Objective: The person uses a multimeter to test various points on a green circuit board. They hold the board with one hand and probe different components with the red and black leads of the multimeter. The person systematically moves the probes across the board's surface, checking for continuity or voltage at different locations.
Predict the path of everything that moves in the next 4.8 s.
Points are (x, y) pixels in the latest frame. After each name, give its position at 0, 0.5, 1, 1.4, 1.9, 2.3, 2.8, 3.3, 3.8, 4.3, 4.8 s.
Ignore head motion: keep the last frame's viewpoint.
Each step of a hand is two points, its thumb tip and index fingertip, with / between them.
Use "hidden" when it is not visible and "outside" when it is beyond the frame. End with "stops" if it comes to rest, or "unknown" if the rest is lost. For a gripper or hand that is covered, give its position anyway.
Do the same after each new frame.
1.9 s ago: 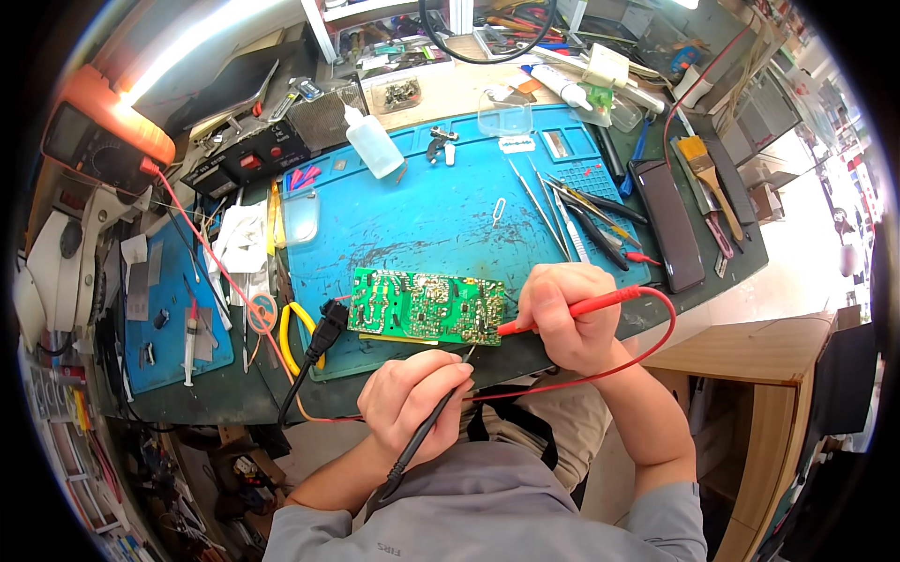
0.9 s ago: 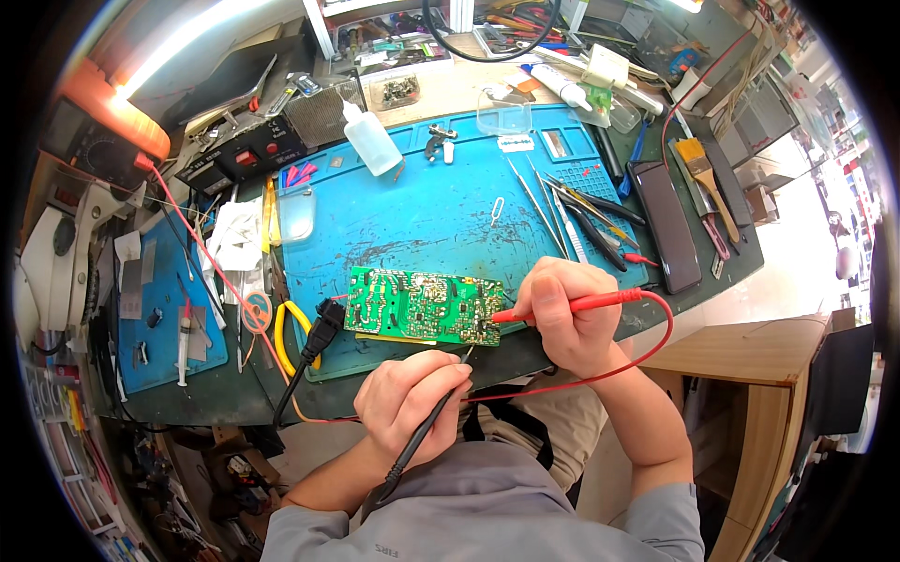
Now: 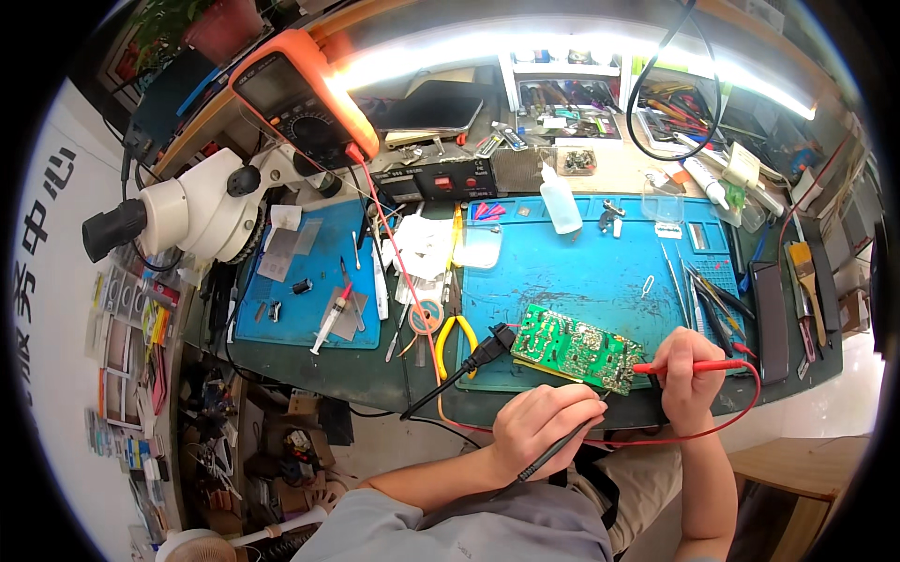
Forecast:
right hand: (674, 338)/(661, 369) (666, 342)/(655, 365) (667, 337)/(655, 363) (679, 333)/(661, 366) (675, 333)/(660, 363) (673, 331)/(657, 358) (672, 330)/(657, 356) (671, 330)/(657, 357) (670, 329)/(656, 357) (677, 323)/(661, 348) (681, 322)/(663, 348)

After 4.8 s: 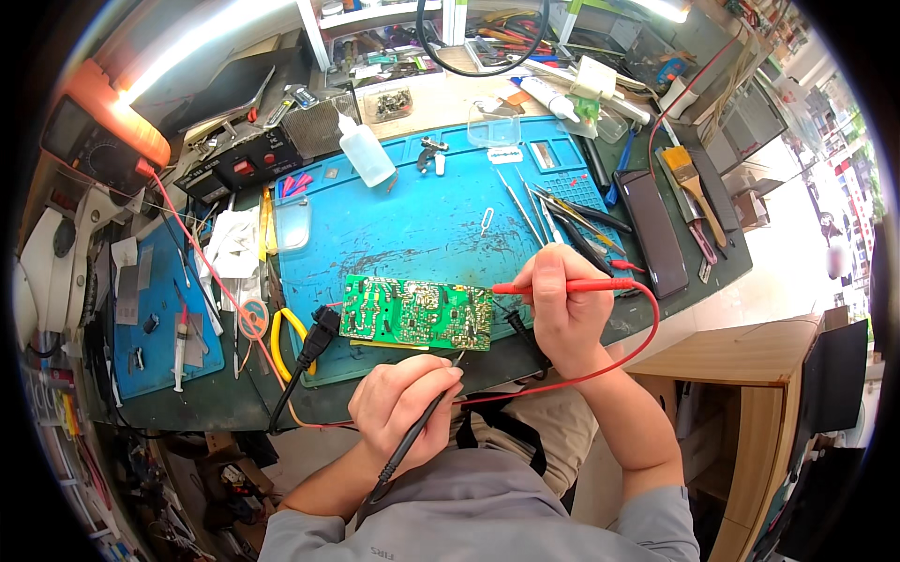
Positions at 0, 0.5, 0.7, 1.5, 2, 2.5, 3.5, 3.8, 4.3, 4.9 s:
right hand: (534, 254)/(522, 287) (533, 254)/(522, 288) (532, 254)/(524, 288) (534, 255)/(526, 288) (545, 253)/(533, 286) (531, 257)/(523, 285) (549, 249)/(536, 286) (548, 250)/(535, 284) (560, 249)/(541, 283) (549, 253)/(535, 284)

